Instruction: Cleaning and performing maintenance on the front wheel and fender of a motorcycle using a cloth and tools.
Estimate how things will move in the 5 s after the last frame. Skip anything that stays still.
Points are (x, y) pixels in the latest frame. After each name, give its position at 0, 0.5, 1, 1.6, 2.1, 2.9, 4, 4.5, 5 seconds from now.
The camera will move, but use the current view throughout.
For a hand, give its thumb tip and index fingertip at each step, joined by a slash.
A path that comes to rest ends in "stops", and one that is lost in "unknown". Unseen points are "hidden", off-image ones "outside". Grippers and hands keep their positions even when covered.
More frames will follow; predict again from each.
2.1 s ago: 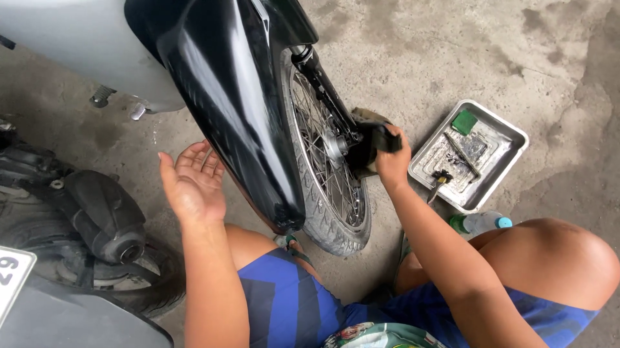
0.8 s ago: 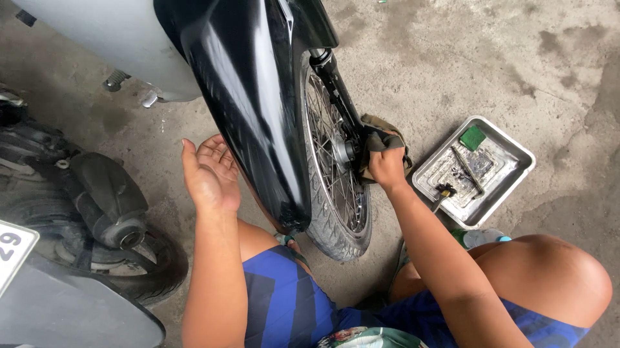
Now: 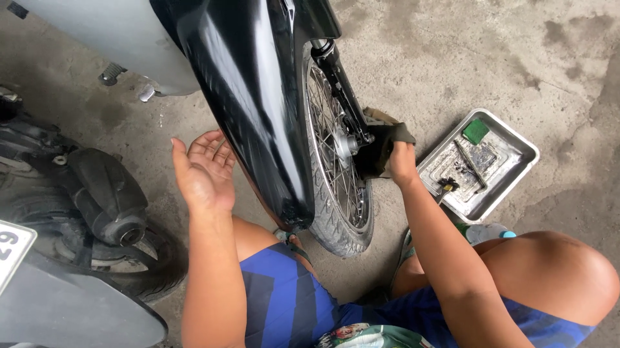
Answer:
dark grey and olive cloth rag: (380, 143) (385, 144) (393, 143) (395, 149) (397, 151) (382, 144) stops
left hand: (172, 141)/(214, 137) (171, 139)/(213, 137) (175, 139)/(217, 136) (165, 140)/(210, 135) (165, 140)/(211, 137) (171, 140)/(215, 136) (172, 141)/(218, 137) (187, 137)/(225, 135) (181, 143)/(221, 140)
right hand: (392, 121)/(383, 126) (369, 142)/(373, 128) (350, 120)/(373, 100) (351, 130)/(367, 96) (351, 134)/(371, 103) (381, 156)/(385, 157) (364, 174)/(359, 152) (357, 174)/(354, 149) (354, 183)/(353, 164)

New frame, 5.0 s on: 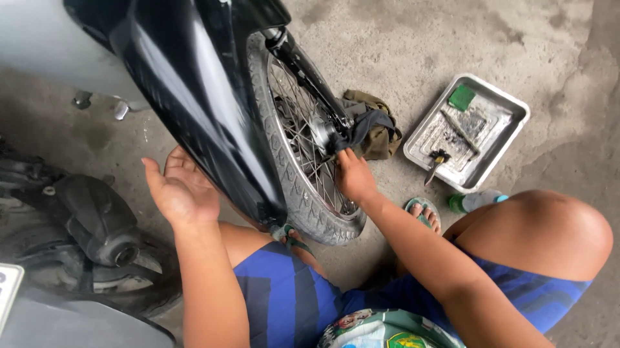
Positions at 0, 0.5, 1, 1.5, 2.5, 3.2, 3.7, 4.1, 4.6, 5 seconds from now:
left hand: (144, 161)/(186, 151) (156, 160)/(191, 136) (161, 155)/(190, 129) (162, 158)/(192, 129) (163, 158)/(194, 130) (156, 168)/(186, 134) (153, 166)/(192, 138) (155, 164)/(191, 135) (143, 162)/(189, 149) (142, 157)/(189, 147)
right hand: (341, 171)/(338, 152) (340, 169)/(336, 156) (340, 159)/(338, 149) (339, 165)/(337, 152) (351, 160)/(350, 140) (343, 160)/(349, 141) (350, 144)/(348, 130) (344, 158)/(346, 153) (318, 159)/(317, 150) (317, 149)/(323, 165)

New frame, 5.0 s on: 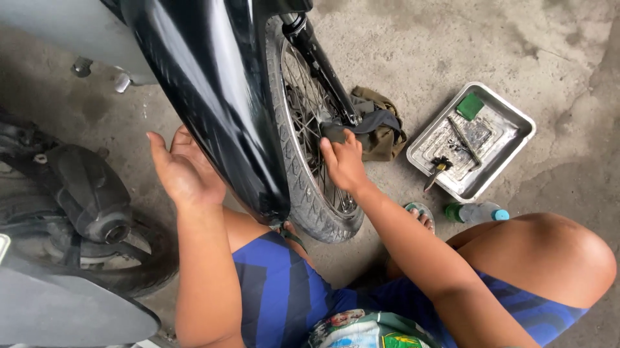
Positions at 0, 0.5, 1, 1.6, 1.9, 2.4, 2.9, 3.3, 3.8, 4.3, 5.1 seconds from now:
dark grey and olive cloth rag: (372, 125) (374, 127) (375, 127) (385, 128) (389, 126) (381, 125) (378, 123) (372, 124) (332, 167) (329, 171) (288, 136)
left hand: (147, 133)/(196, 128) (143, 136)/(192, 127) (165, 119)/(210, 113) (334, 214)/(318, 168) (357, 184)/(339, 158) (410, 213)/(402, 194) (375, 188)/(362, 173) (364, 200)/(355, 189) (487, 217)/(468, 203) (390, 195)/(382, 185) (370, 240)/(364, 230)
right hand: (323, 145)/(327, 161) (324, 146)/(328, 163) (335, 156)/(338, 167) (340, 157)/(343, 174) (340, 151)/(343, 170) (329, 155)/(340, 166) (338, 152)/(337, 149) (366, 150)/(374, 174) (298, 251)/(313, 241) (329, 235)/(329, 228) (288, 212)/(287, 183)

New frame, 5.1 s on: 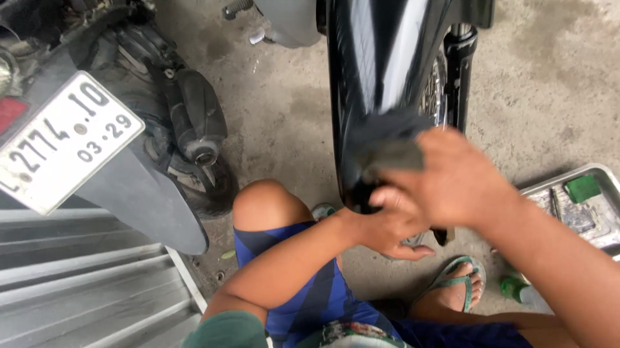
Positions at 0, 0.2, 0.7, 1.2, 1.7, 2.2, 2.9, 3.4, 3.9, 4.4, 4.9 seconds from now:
dark grey and olive cloth rag: (397, 147) (406, 194) (418, 184) (400, 176) (471, 158) (460, 190) (477, 199) (483, 196) (483, 195) (470, 193) (469, 196)
left hand: (411, 276)/(410, 263) (400, 278)/(400, 266) (418, 278)/(418, 266) (409, 258)/(412, 247) (430, 264)/(412, 233) (443, 229)/(430, 212) (446, 228)/(432, 212) (447, 228)/(430, 210) (445, 224)/(428, 208) stops
right hand: (369, 216)/(372, 188) (378, 260)/(387, 235) (388, 242)/(395, 226) (352, 246)/(360, 207) (486, 157)/(502, 141) (456, 191)/(467, 194) (409, 161)/(408, 175) (430, 144)/(419, 154) (416, 152)/(408, 168) (410, 180)/(405, 193) (414, 179)/(404, 191)

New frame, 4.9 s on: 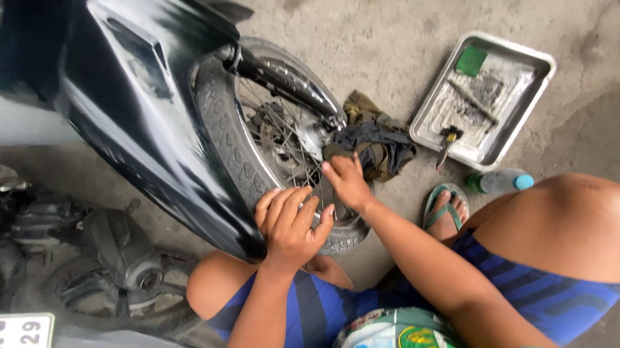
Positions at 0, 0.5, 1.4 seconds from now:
dark grey and olive cloth rag: (376, 140) (375, 142) (363, 146)
left hand: (331, 206)/(315, 200) (334, 208)/(315, 202) (329, 219)/(314, 213)
right hand: (323, 161)/(329, 173) (319, 157)/(327, 152) (266, 120)/(288, 130)

